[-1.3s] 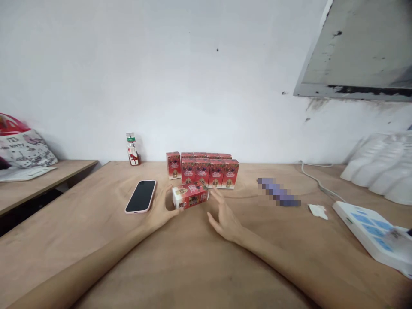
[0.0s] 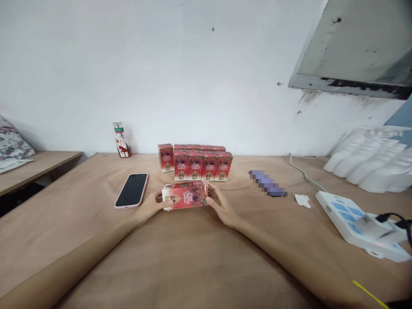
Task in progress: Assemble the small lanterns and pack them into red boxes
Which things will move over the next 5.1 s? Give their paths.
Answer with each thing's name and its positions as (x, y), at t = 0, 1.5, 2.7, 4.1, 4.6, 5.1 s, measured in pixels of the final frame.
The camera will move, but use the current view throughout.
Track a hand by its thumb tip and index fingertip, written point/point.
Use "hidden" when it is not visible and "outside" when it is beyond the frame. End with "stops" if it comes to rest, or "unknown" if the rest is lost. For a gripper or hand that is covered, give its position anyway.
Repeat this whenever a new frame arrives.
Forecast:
red lantern box: (185, 195) (185, 194) (185, 194) (167, 153) (179, 170) (178, 171)
left hand: (176, 201)/(176, 193) (178, 205)/(174, 188) (176, 203)/(173, 187) (177, 162)/(169, 140) (187, 171)/(189, 155) (189, 175)/(190, 158)
right hand: (207, 199)/(204, 181) (215, 189)/(211, 188) (211, 190)/(206, 191) (220, 172)/(223, 176) (192, 172)/(195, 161) (200, 173)/(196, 163)

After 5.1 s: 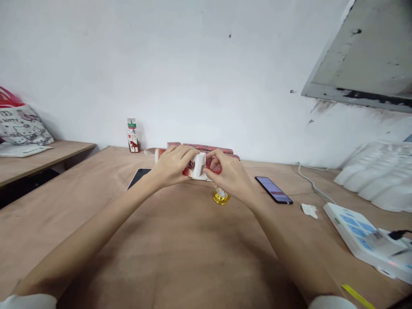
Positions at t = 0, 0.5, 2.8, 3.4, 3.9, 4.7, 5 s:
red lantern box: (190, 164) (193, 174) (123, 160) (118, 160) (114, 160) stops
small gold lantern: (221, 195) (221, 195) (224, 190) (213, 190) (195, 170) (191, 164) (197, 172)
left hand: (197, 171)/(199, 155) (198, 186)/(198, 168) (127, 168)/(122, 170) unknown
right hand: (209, 170)/(205, 160) (210, 175)/(202, 169) (230, 183)/(224, 177) (216, 193)/(210, 183) (201, 183)/(198, 165) (209, 158)/(209, 161) (215, 152)/(211, 155)

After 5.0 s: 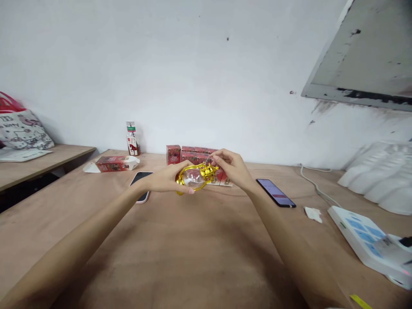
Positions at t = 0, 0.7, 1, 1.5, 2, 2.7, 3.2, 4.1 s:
small gold lantern: (195, 176) (203, 182) (196, 187) (191, 182) (187, 172) (184, 169) (189, 174) (185, 184)
wire lantern handle: (209, 160) (209, 170) (209, 176) (216, 188) (219, 193) (232, 201) stops
white battery cover: hidden hidden hidden hidden hidden (186, 171) (192, 178) (186, 186)
left hand: (195, 190)/(197, 173) (208, 197)/(197, 185) (189, 197)/(189, 182) (186, 193)/(184, 180) (186, 184)/(180, 176) (186, 159)/(190, 162) (190, 164)/(195, 169) (184, 176)/(188, 180)
right hand: (214, 155)/(210, 158) (208, 160)/(210, 167) (208, 163)/(211, 171) (206, 171)/(213, 179) (222, 193)/(222, 194) (199, 174)/(198, 176) (195, 176)/(195, 178) (206, 206)/(207, 208)

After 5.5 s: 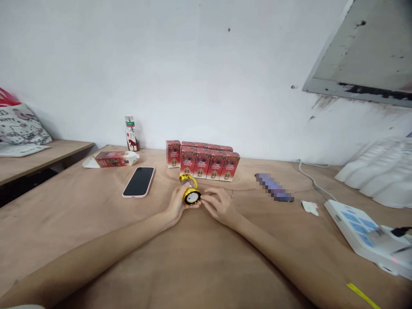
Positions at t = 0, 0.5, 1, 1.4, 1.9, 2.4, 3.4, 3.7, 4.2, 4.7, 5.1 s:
small gold lantern: (190, 191) (193, 189) (191, 189) (192, 191) (192, 191) (192, 192) (184, 169) (188, 173) (194, 187) (192, 192) (193, 193)
white battery cover: (192, 197) (195, 198) (198, 199) (200, 199) (200, 199) (200, 198) (224, 203) (231, 205) stops
left hand: (190, 183)/(193, 188) (196, 190)/(193, 187) (201, 194)/(199, 191) (197, 190)/(198, 187) (199, 192)/(198, 188) (197, 189)/(197, 188) (176, 160)/(190, 162) (178, 160)/(194, 164) (187, 177)/(198, 183) (196, 189)/(198, 191) (197, 189)/(198, 191)
right hand: (207, 200)/(200, 198) (203, 204)/(200, 202) (205, 202)/(200, 199) (205, 199)/(201, 198) (205, 199)/(202, 198) (207, 199)/(205, 199) (206, 208)/(206, 212) (182, 210)/(182, 219) (185, 215)/(189, 222) (199, 202)/(198, 204) (199, 202)/(199, 205)

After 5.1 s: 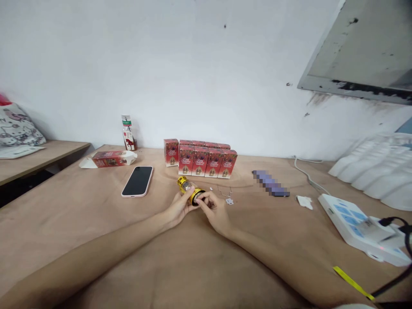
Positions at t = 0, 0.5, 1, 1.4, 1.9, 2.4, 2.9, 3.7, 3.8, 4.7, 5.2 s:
small gold lantern: (191, 191) (191, 191) (191, 192) (191, 191) (189, 192) (190, 192) (191, 192) (184, 187) (185, 187) (190, 179) (198, 173)
left hand: (195, 187)/(196, 189) (193, 187)/(196, 189) (193, 186)/(196, 190) (194, 187)/(196, 189) (193, 186)/(195, 190) (194, 186)/(196, 191) (194, 185)/(197, 190) (195, 185)/(190, 184) (198, 187)/(190, 183) (196, 189)/(189, 176) (200, 185)/(192, 174)
right hand: (198, 200)/(197, 203) (198, 200)/(196, 203) (198, 200)/(197, 203) (198, 199)/(198, 202) (199, 200)/(198, 202) (199, 202)/(197, 205) (199, 199)/(197, 202) (199, 201)/(202, 203) (198, 205)/(201, 205) (177, 228)/(171, 225) (203, 202)/(201, 203)

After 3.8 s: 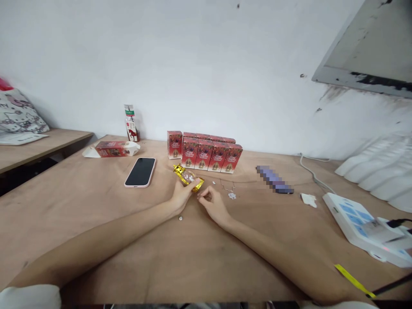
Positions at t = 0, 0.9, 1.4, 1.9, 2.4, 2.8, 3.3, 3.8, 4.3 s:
small gold lantern: (189, 179) (194, 171) (202, 165) stops
red lantern box: (189, 154) (189, 154) (189, 154) (189, 154) (190, 151) (188, 154) (180, 169) (190, 188) (187, 187)
left hand: (201, 179)/(193, 175) (199, 182)/(192, 168) (203, 178)/(195, 167) (183, 170)/(176, 162) (190, 162)/(182, 154) (187, 162)/(179, 158) (166, 174)/(168, 169) (180, 203)/(181, 176) (176, 196)/(174, 179)
right hand: (200, 197)/(203, 197) (179, 219)/(173, 216) (205, 195)/(203, 195) (233, 193)/(230, 194) (235, 193)/(231, 193) (227, 196)/(222, 195) (207, 194)/(208, 180) (207, 191)/(206, 177) (219, 191)/(208, 185)

